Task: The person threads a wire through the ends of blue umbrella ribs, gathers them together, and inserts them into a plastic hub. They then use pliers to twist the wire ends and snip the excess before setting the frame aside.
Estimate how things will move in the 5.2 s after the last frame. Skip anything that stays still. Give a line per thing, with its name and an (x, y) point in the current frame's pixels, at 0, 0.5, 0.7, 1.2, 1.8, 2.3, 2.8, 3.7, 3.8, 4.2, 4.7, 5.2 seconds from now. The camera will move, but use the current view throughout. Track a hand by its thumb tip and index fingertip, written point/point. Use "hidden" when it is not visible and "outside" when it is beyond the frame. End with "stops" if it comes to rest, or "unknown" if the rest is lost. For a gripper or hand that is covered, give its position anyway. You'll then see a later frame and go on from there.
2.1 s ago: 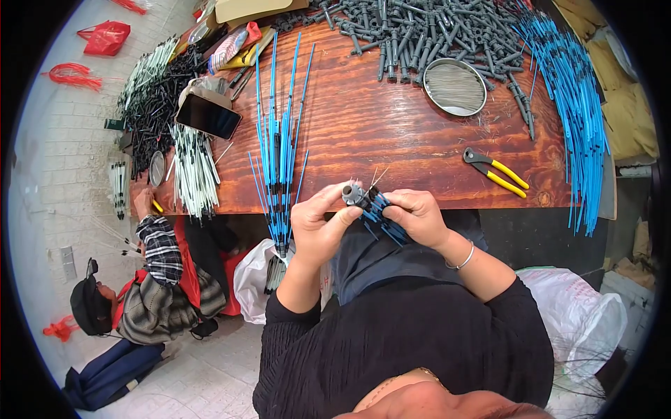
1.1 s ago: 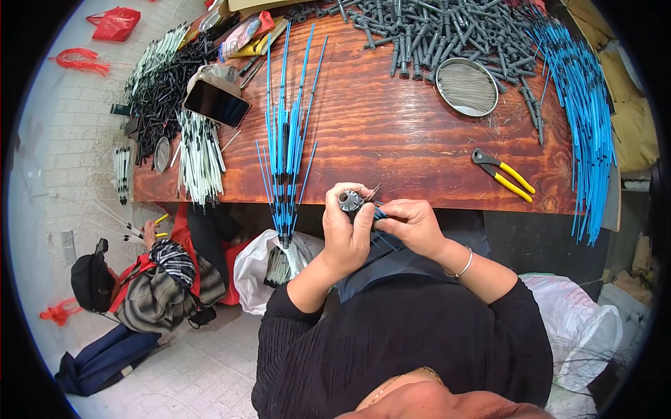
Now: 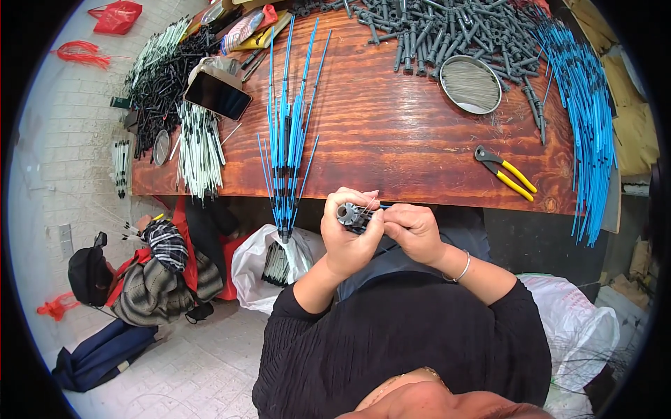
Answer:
blue umbrella rib frame: (364, 219) (365, 229) (366, 227) (376, 232) (386, 235) (390, 241) (390, 238) (404, 241) (400, 238) (398, 234) (397, 241) (380, 223)
yellow-handled pliers: (503, 170) (503, 170) (503, 170) (504, 169) (427, 224) (445, 237) (443, 239) (457, 266) (453, 256) (455, 233) (456, 236) (417, 191)
left hand: (379, 209)/(364, 201) (377, 223)/(369, 219) (371, 216)/(367, 217) (393, 228)/(382, 224) (415, 243)/(403, 212) (417, 263)/(408, 224) (418, 273)/(408, 225) (429, 264)/(419, 231) (430, 264)/(420, 231) (432, 261)/(417, 223) (426, 275)/(416, 229) (393, 263)/(375, 181)
right hand: (381, 229)/(378, 223) (380, 235)/(379, 236) (387, 234)/(387, 231) (517, 186)/(515, 166) (461, 223)/(440, 192) (474, 244)/(470, 220) (464, 257)/(470, 220) (467, 262)/(478, 226) (467, 272)/(474, 235) (467, 246)/(481, 222) (471, 250)/(489, 232) (398, 238)/(402, 210)

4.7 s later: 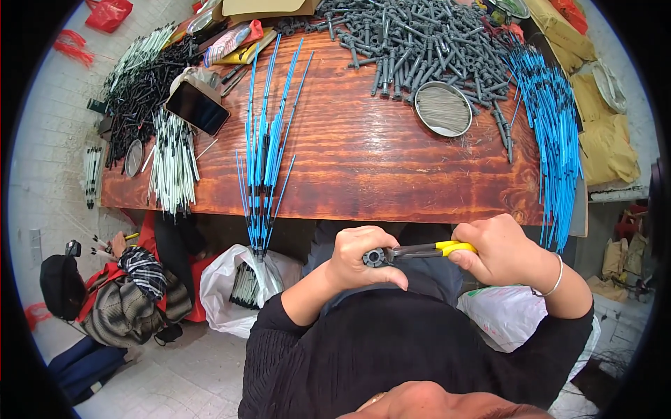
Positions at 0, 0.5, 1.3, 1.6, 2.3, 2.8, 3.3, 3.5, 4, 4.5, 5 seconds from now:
blue umbrella rib frame: (376, 257) (359, 240) (352, 250) (349, 249) (353, 250) (355, 250) (356, 248) (356, 249) (352, 246) (358, 252) (358, 245)
yellow-handled pliers: (434, 249) (395, 209) (436, 202) (446, 220) (417, 241) (413, 242) (415, 242) (417, 243) (414, 250) (420, 272) (422, 247)
left hand: (407, 288)/(395, 245) (376, 277)/(356, 200) (370, 258)/(358, 237) (373, 256)/(361, 242) (382, 278)/(368, 241) (388, 286)/(373, 236) (391, 281)/(376, 235) (388, 285)/(375, 237) (385, 278)/(373, 235) (388, 275)/(381, 242) (392, 272)/(385, 239)
right hand: (448, 262)/(463, 245) (375, 255)/(378, 228) (421, 226)/(416, 221) (443, 236)/(441, 234) (439, 249)/(428, 228) (436, 248)/(427, 228) (441, 247)/(432, 233) (441, 256)/(438, 235) (435, 275)/(438, 239) (436, 292)/(434, 282) (437, 272)/(440, 248)

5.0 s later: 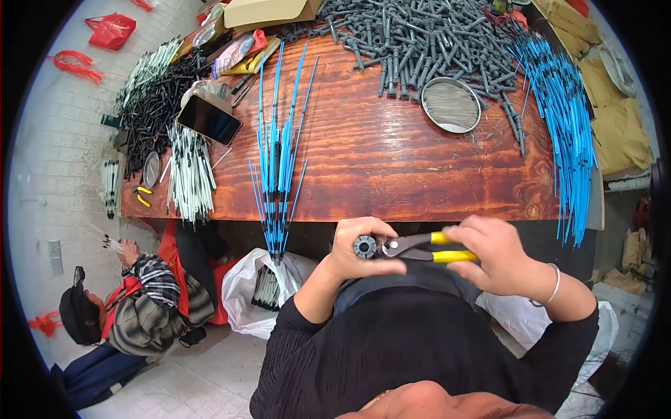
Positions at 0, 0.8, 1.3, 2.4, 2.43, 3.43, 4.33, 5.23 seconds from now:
blue umbrella rib frame: (368, 247) (381, 253) (377, 244) (472, 241) (472, 237) (376, 248) (378, 254) (394, 247)
yellow-handled pliers: (430, 247) (436, 246) (433, 245) (507, 175) stops
left hand: (402, 273)/(394, 240) (416, 269)/(396, 240) (415, 264)/(393, 236) (336, 214)/(347, 219) (346, 220)/(357, 224) (372, 264)/(367, 254) (379, 267)/(374, 254) (396, 263)/(385, 235)
right hand: (447, 272)/(450, 248) (450, 246)/(461, 233) (448, 259)/(456, 251) (443, 278)/(447, 260) (438, 279)/(441, 261) (383, 269)/(380, 255) (388, 263)/(386, 242) (390, 267)/(397, 259)

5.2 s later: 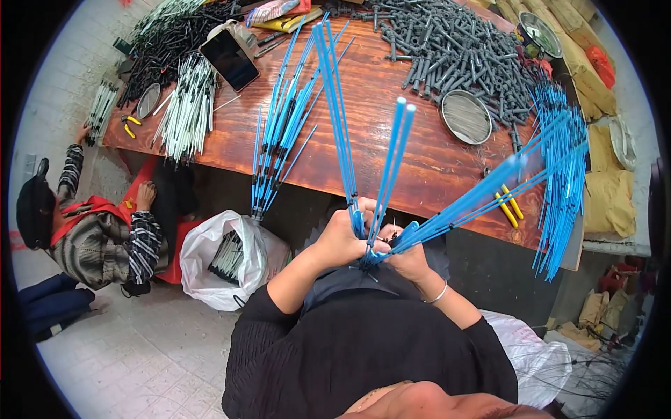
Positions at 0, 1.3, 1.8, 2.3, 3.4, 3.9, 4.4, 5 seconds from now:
blue umbrella rib frame: (386, 233) (443, 214) (455, 208) (430, 224) (411, 262) (421, 260) (414, 259) (397, 217)
gray plastic hub: hidden hidden hidden (390, 194) (399, 242) (402, 244) (404, 249) (378, 234)
left hand: (385, 249)/(381, 218) (408, 166)/(403, 164) (420, 92)/(419, 83) (385, 198)/(394, 183) (400, 261)/(403, 239) (403, 261)/(412, 238) (394, 265)/(405, 243) (371, 214)/(373, 184)
right hand: (376, 253)/(384, 247) (428, 236)/(429, 231) (444, 227)/(442, 226) (427, 240)/(428, 230) (400, 263)/(402, 251) (395, 260)/(399, 250) (400, 257)/(399, 249) (388, 242)/(384, 226)

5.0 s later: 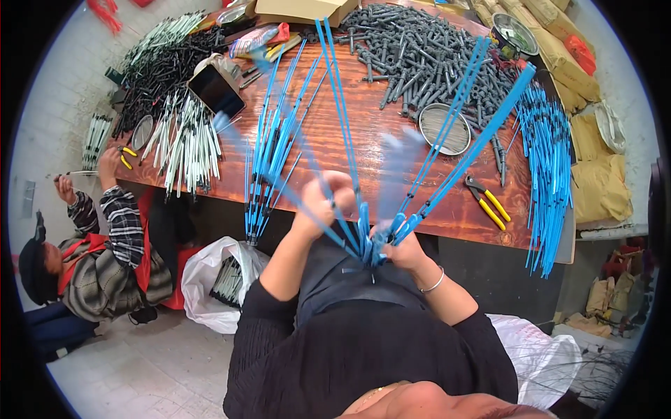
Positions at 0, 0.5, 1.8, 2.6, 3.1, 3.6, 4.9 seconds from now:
blue umbrella rib frame: (382, 230) (346, 227) (364, 246) (357, 234) (354, 231) (347, 231) (322, 245)
yellow-handled pliers: (485, 201) (485, 201) (485, 201) (485, 201) (485, 201) (485, 201) (360, 244)
gray plastic hub: (364, 248) (346, 239) (357, 255) (348, 239) (338, 240) (331, 235) (317, 241)
left hand: (357, 230)/(357, 202) (348, 243)/(339, 225) (361, 261)/(355, 242) (349, 253)/(341, 234) (354, 245)/(340, 237) (342, 237)/(336, 234) (349, 260)/(336, 236)
right hand: (374, 255)/(370, 241) (342, 256)/(342, 239) (362, 254)/(361, 253) (356, 248)/(356, 245) (349, 244)/(350, 232) (382, 239)/(390, 238) (379, 256)/(372, 228)

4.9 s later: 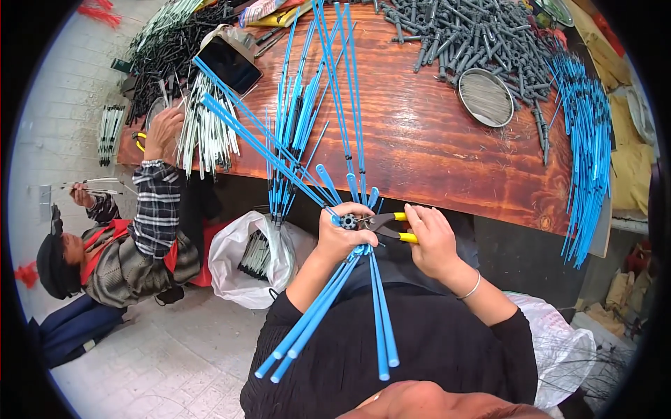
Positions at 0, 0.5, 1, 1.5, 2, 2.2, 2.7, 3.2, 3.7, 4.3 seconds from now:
blue umbrella rib frame: (354, 225) (357, 227) (347, 228) (347, 225) (357, 225) (356, 223) (372, 221) stops
yellow-handled pliers: (396, 225) (401, 226) (408, 255) (408, 240) (418, 253) (419, 232) (416, 227) stops
gray plastic hub: (349, 221) (353, 224) (349, 226) (349, 224) (360, 224) (358, 220) (366, 219) stops
left hand: (384, 243)/(370, 216) (384, 247)/(372, 217) (369, 262)/(369, 226) (370, 258)/(369, 225) (373, 259)/(375, 225) (383, 250)/(376, 224) (397, 238)/(380, 216) (399, 244)/(379, 217) (400, 242)/(378, 216) (400, 238)/(378, 216)
right hand: (415, 236)/(409, 207) (420, 238)/(412, 209) (419, 280)/(413, 276) (412, 276)/(417, 271) (422, 268)/(414, 272) (425, 262)/(427, 244) (437, 239)/(426, 212) (438, 241)/(425, 211) (433, 241)/(425, 215) (423, 234)/(430, 219)

